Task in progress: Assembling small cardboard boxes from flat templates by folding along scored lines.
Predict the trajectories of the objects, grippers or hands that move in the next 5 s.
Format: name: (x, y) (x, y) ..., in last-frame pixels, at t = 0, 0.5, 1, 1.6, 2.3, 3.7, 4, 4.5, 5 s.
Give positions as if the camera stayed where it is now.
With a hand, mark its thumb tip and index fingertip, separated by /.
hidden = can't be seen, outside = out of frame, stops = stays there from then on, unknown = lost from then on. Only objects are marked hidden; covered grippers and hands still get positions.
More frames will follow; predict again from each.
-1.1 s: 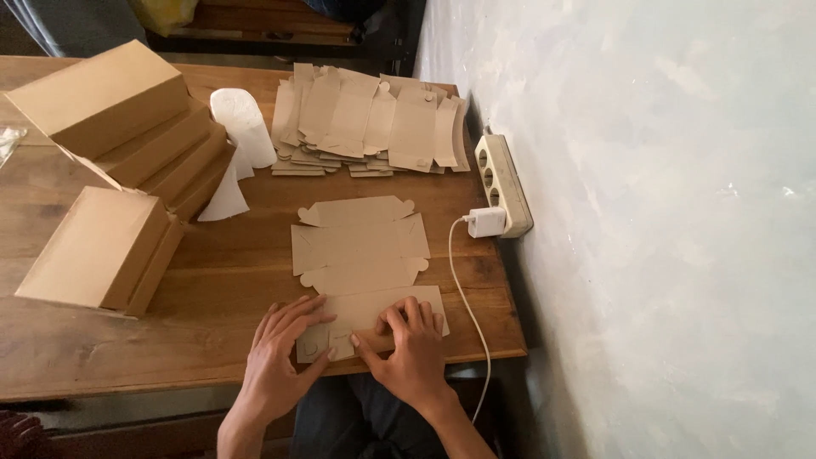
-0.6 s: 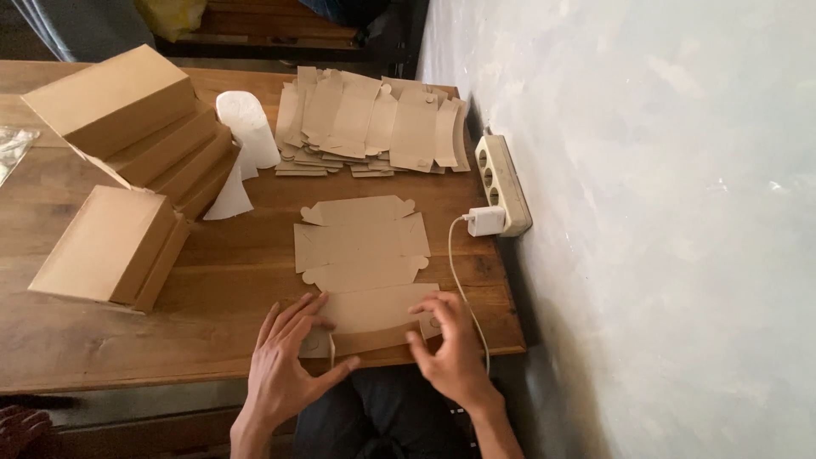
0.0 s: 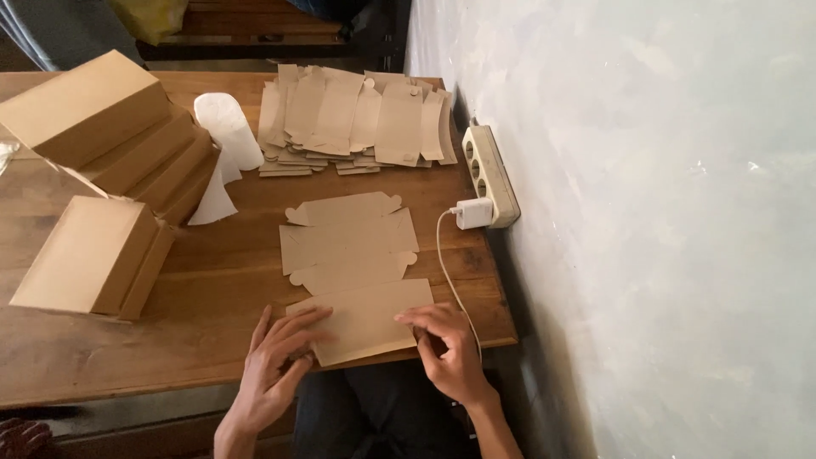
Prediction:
flat cardboard box template: (353, 275) (352, 282) (361, 275) (353, 281) (342, 288) stops
left hand: (308, 357)/(331, 342) (349, 350)/(341, 321) (413, 333)/(365, 280) (403, 348)/(378, 290) (398, 358)/(375, 302) stops
right hand: (420, 334)/(396, 322) (422, 333)/(410, 317) (428, 322)/(430, 292) (402, 317)/(400, 290) (388, 327)/(400, 279) (396, 333)/(411, 335) (392, 300)/(412, 301) (386, 298)/(407, 299) (391, 320)/(409, 317)

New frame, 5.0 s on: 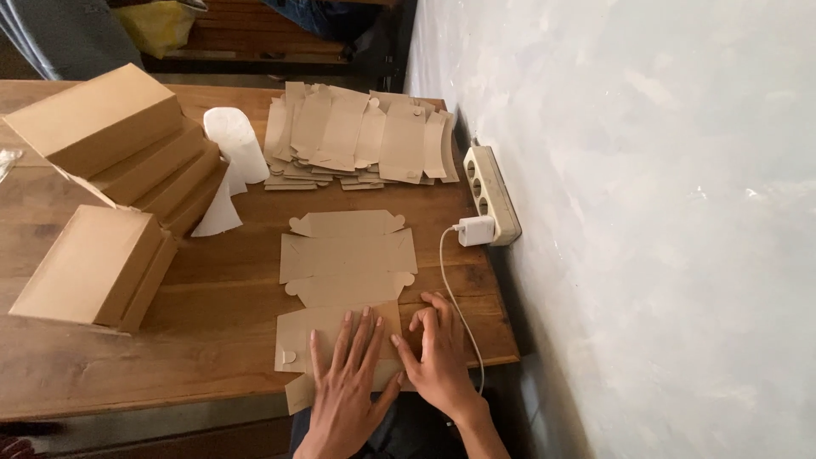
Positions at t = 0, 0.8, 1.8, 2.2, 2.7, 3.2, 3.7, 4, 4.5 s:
left hand: (401, 375)/(382, 319) (403, 376)/(380, 320) (403, 376)/(381, 319) (403, 374)/(380, 319) (402, 374)/(381, 318) (397, 376)/(383, 323) (322, 369)/(276, 333) (321, 369)/(275, 328) (321, 370)/(309, 332)
right hand: (396, 337)/(414, 334) (390, 303)/(409, 299) (392, 306)/(412, 299) (391, 304)/(413, 294) (398, 346)/(407, 338) (394, 310)/(412, 303) (393, 315)/(410, 298) (391, 343)/(401, 318) (391, 307)/(399, 303)

